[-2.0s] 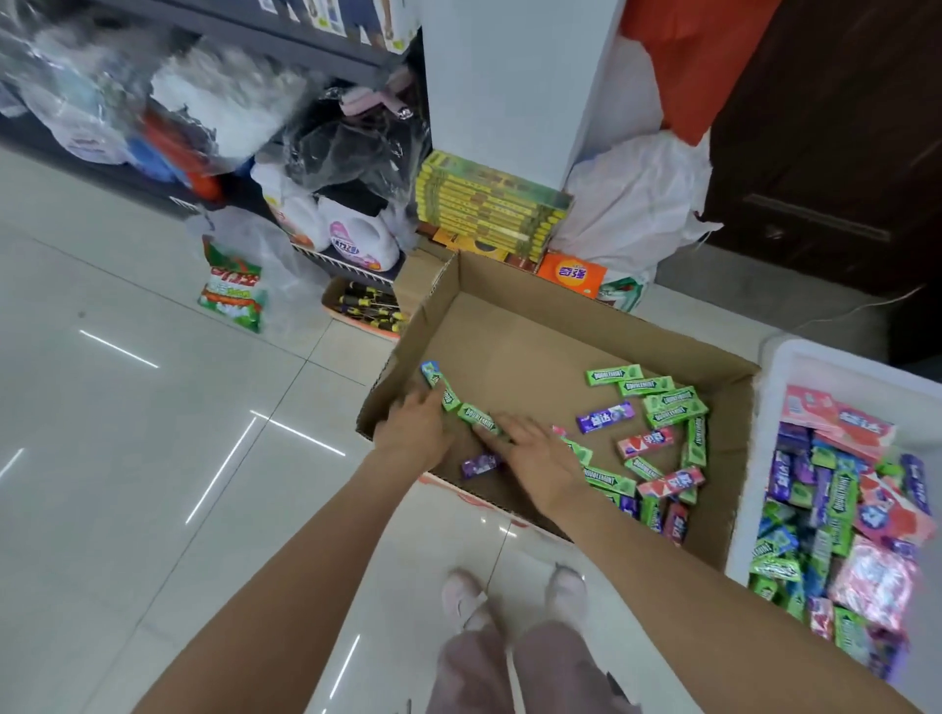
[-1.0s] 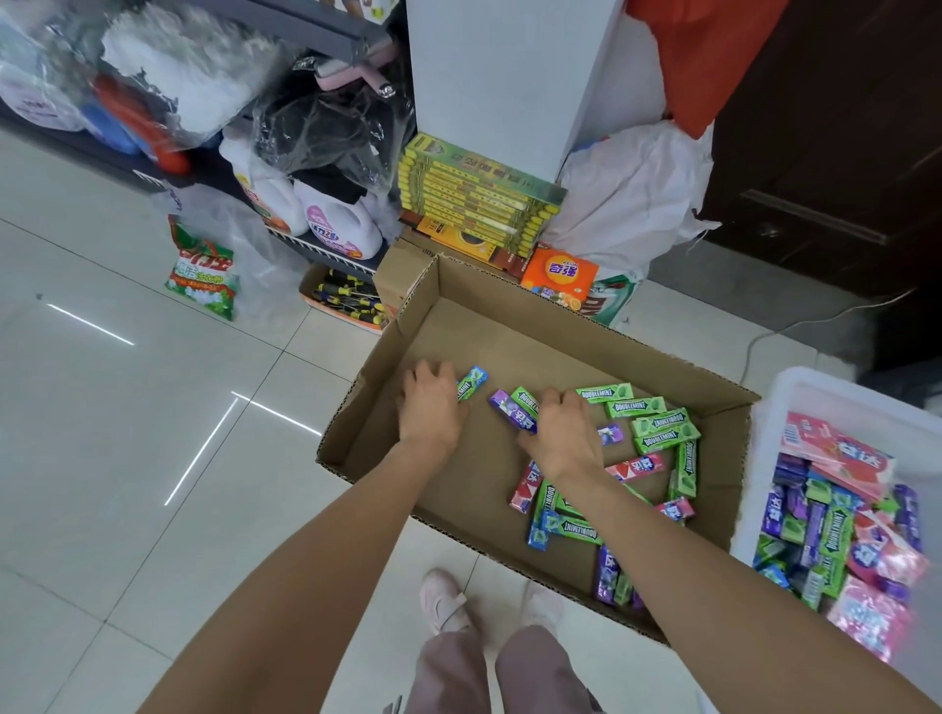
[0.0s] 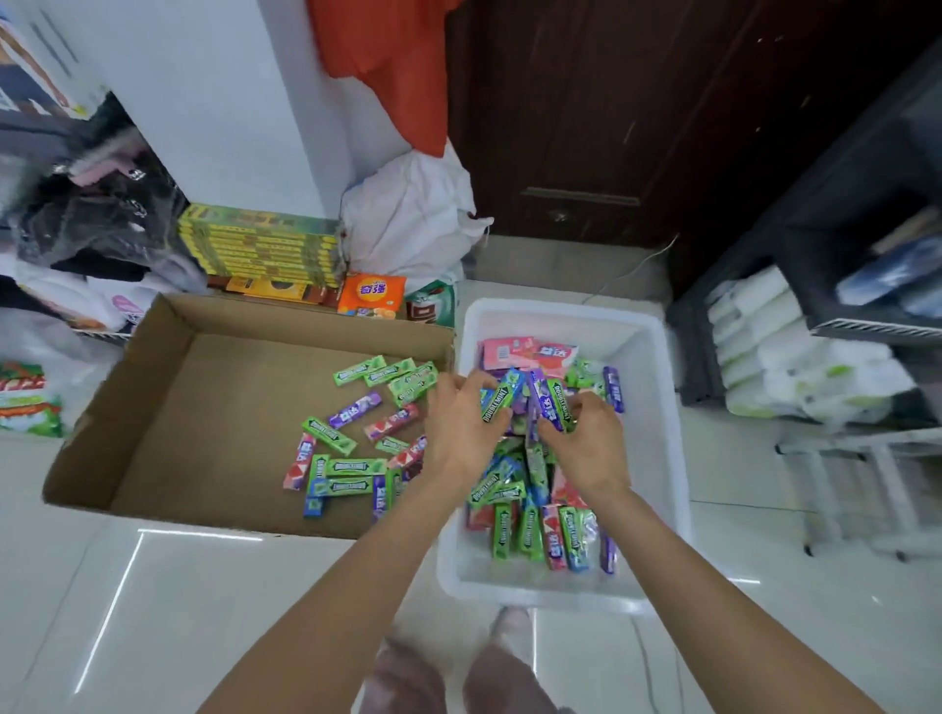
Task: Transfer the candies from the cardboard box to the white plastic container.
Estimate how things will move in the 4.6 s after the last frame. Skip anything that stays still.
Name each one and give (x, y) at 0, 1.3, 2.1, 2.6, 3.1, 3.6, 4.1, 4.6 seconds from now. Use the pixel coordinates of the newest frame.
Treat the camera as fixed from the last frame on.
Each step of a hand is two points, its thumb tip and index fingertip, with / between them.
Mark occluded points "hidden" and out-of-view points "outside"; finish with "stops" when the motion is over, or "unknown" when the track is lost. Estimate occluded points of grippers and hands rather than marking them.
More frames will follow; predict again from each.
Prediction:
green and purple gum packs: (358, 390) (358, 390) (343, 383) (312, 364) (493, 385) (524, 420) (508, 430) (508, 430)
green gum pack: (390, 372) (390, 372) (377, 387) (364, 356) (536, 379) (558, 428) hidden hidden
left hand: (504, 408)/(495, 383) (310, 391)/(312, 362) (321, 393)/(329, 356) (310, 374)/(293, 355) (493, 399)/(474, 368) (520, 435)/(504, 399) (302, 432)/(295, 410) (300, 449)/(280, 425)
right hand: (541, 418)/(567, 400) (364, 394)/(370, 357) (383, 383)/(376, 364) (354, 355)/(369, 345) (533, 389)/(541, 369) (558, 438)/(556, 405) (386, 418)/(381, 387) (328, 437)/(342, 404)

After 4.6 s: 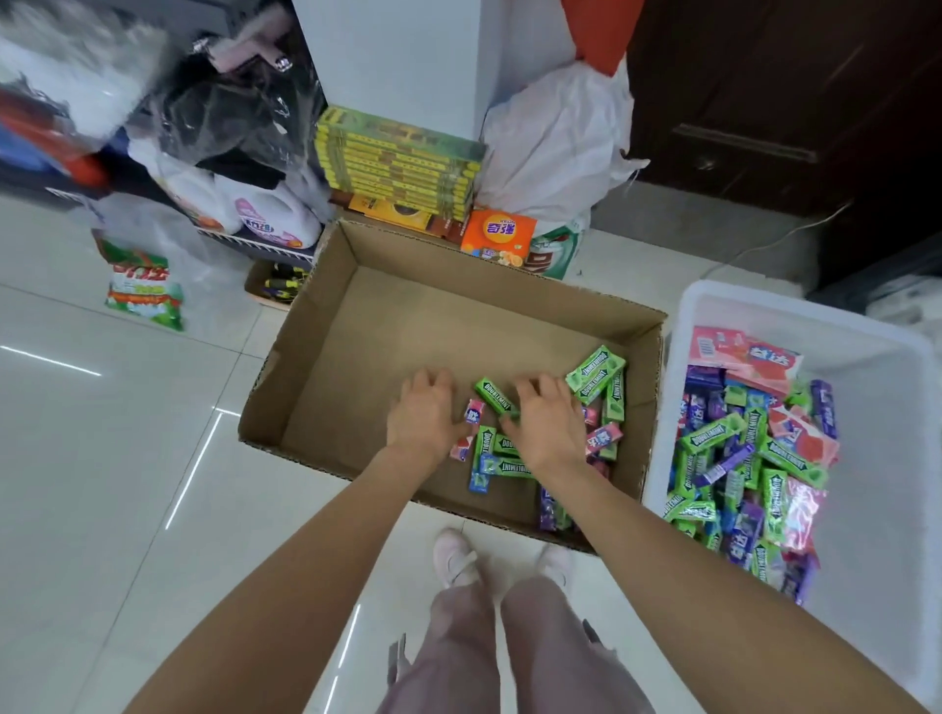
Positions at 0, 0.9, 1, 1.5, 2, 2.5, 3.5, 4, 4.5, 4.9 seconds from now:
green and pink gum packs: (489, 402) (504, 399) (503, 389) (666, 386) (772, 501) hidden hidden hidden hidden hidden
pink gum pack: (550, 400) (541, 388) (538, 382) (710, 384) (793, 499) hidden hidden hidden hidden hidden
blue and green gum packs: hidden (482, 460) (482, 460) (482, 460) (482, 460) (482, 460) (481, 406) (483, 401) (465, 381) (469, 377)
bunch of green gum packs: (593, 372) (593, 372) (593, 372) (593, 372) (593, 372) (593, 372) (545, 366) (532, 371) (533, 375) (525, 374)
left hand: (471, 419)/(448, 388) (473, 386)/(489, 373) (474, 382)/(487, 370) (614, 374)/(646, 357) (718, 487)/(755, 452) (640, 439)/(631, 411) (451, 406)/(463, 380) (500, 406)/(452, 378) (475, 393)/(446, 350) (446, 395)/(445, 363)
right hand: (502, 412)/(515, 376) (551, 393)/(546, 372) (548, 385)/(542, 366) (717, 396)/(722, 369) (812, 519)/(805, 488) (756, 460)/(732, 431) (537, 388)/(533, 362) (513, 394)/(520, 376) (535, 391)/(553, 349) (535, 388)/(542, 354)

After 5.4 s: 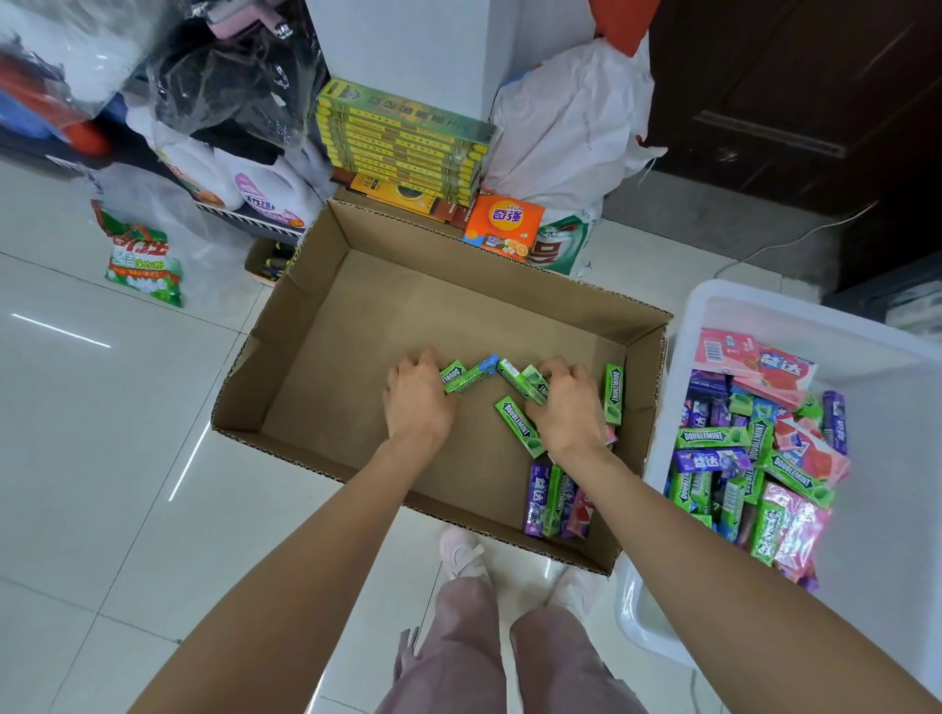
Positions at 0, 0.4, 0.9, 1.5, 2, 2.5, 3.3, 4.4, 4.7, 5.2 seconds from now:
blue and green gum packs: (467, 375) (507, 354) (807, 441) hidden hidden hidden hidden hidden hidden hidden
bunch of green gum packs: (524, 381) (570, 360) (834, 440) hidden hidden hidden hidden hidden hidden hidden
green gum pack: (520, 427) (520, 427) (520, 427) (520, 427) (520, 427) (473, 391) (459, 373) (495, 373) (661, 425) (738, 516)
green and pink gum packs: hidden hidden hidden hidden (559, 446) (554, 411) (533, 381) (549, 385) (733, 449) (793, 542)
left hand: (449, 392)/(440, 366) (496, 378)/(475, 352) (768, 450)/(738, 412) (730, 460)/(713, 423) (498, 440)/(510, 390) (458, 424)/(468, 363) (453, 385)/(436, 376) (498, 391)/(481, 372) (673, 448)/(662, 415) (742, 541)/(734, 501)
right hand: (528, 398)/(542, 365) (568, 378)/(584, 351) (823, 468)/(845, 451) (810, 476)/(796, 446) (565, 425)/(579, 377) (519, 445)/(542, 383) (513, 394)/(539, 348) (533, 394)/(558, 355) (710, 452)/(750, 420) (770, 553)/(779, 499)

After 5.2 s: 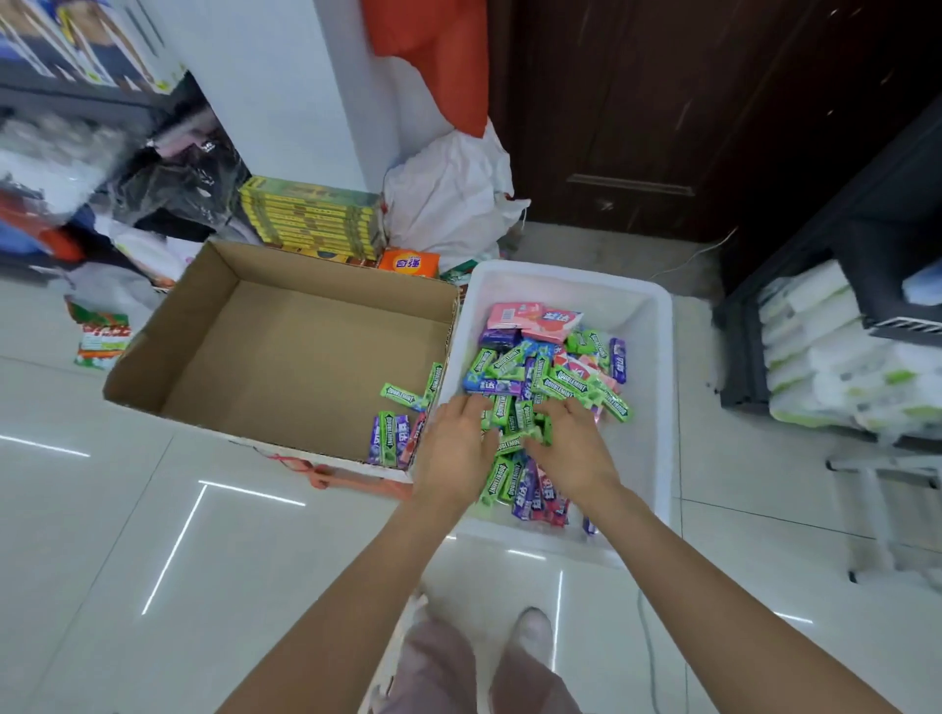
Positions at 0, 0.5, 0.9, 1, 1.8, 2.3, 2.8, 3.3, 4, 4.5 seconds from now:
pink and blue-green gum packs: (408, 409) (408, 409) (413, 402) (411, 403) (400, 386) (397, 383) (319, 377) (291, 360) (508, 371) hidden
green gum pack: (433, 383) (433, 383) (433, 383) (433, 383) (375, 349) (344, 338) (344, 338) (329, 357) (545, 378) hidden
left hand: (489, 422)/(490, 399) (383, 407)/(398, 379) (420, 418)/(435, 375) (414, 436)/(432, 378) (405, 410)/(390, 358) (388, 399)/(388, 353) (320, 395)/(314, 383) (297, 376)/(290, 369) (501, 391)/(494, 349) (456, 397)/(456, 369)
right hand: (521, 435)/(535, 400) (422, 397)/(458, 339) (421, 402)/(456, 339) (420, 403)/(455, 340) (422, 402)/(456, 339) (423, 405)/(458, 341) (365, 363)/(366, 331) (367, 367)/(364, 351) (538, 384)/(557, 375) (497, 406)/(499, 374)

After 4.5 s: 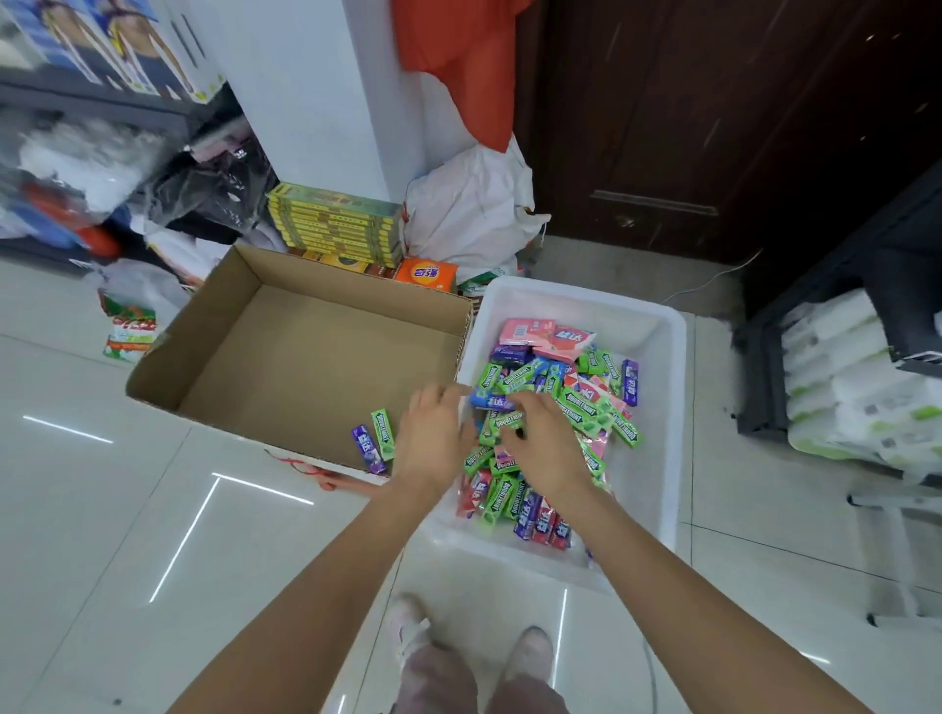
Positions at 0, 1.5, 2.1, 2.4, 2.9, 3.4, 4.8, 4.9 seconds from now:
green and purple gum packs: (375, 442) (357, 410) (356, 408) (356, 376) (532, 411) hidden hidden hidden
purple gum pack: hidden hidden (389, 400) (386, 377) (562, 429) hidden hidden hidden
left hand: (463, 413)/(465, 385) (355, 424)/(352, 386) (339, 414)/(342, 386) (362, 392)/(345, 379) (537, 419)/(507, 397) (464, 428)/(454, 391) (509, 411)/(491, 361) (508, 411)/(491, 358)
right hand: (503, 424)/(508, 392) (388, 447)/(390, 405) (393, 407)/(392, 383) (384, 369)/(387, 348) (559, 426)/(569, 396) (546, 464)/(557, 402) (703, 476)/(697, 401) (706, 473)/(708, 394)

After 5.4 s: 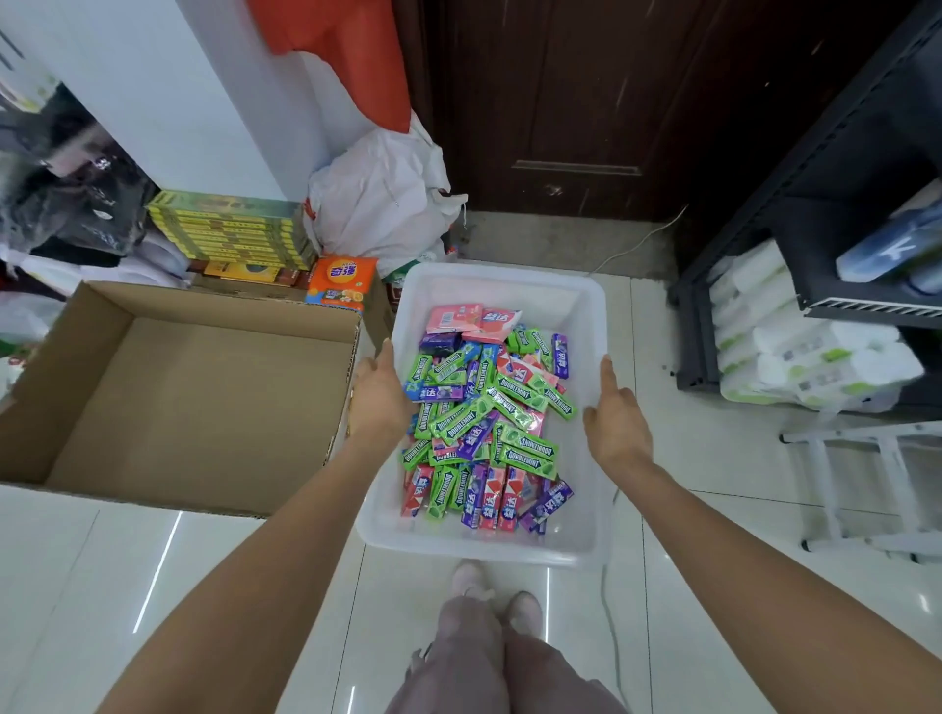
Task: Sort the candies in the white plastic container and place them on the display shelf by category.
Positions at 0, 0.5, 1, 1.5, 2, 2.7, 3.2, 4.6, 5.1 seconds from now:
white plastic container: (493, 409) (496, 407) (577, 375) (806, 318) outside outside outside outside outside
left hand: (395, 398)/(386, 337) (405, 390)/(396, 322) (472, 340)/(468, 271) (709, 266)/(693, 198) (905, 152)/(893, 98) outside outside outside outside
right hand: (594, 407)/(612, 355) (599, 406)/(613, 343) (695, 374)/(716, 306) outside outside outside outside outside outside

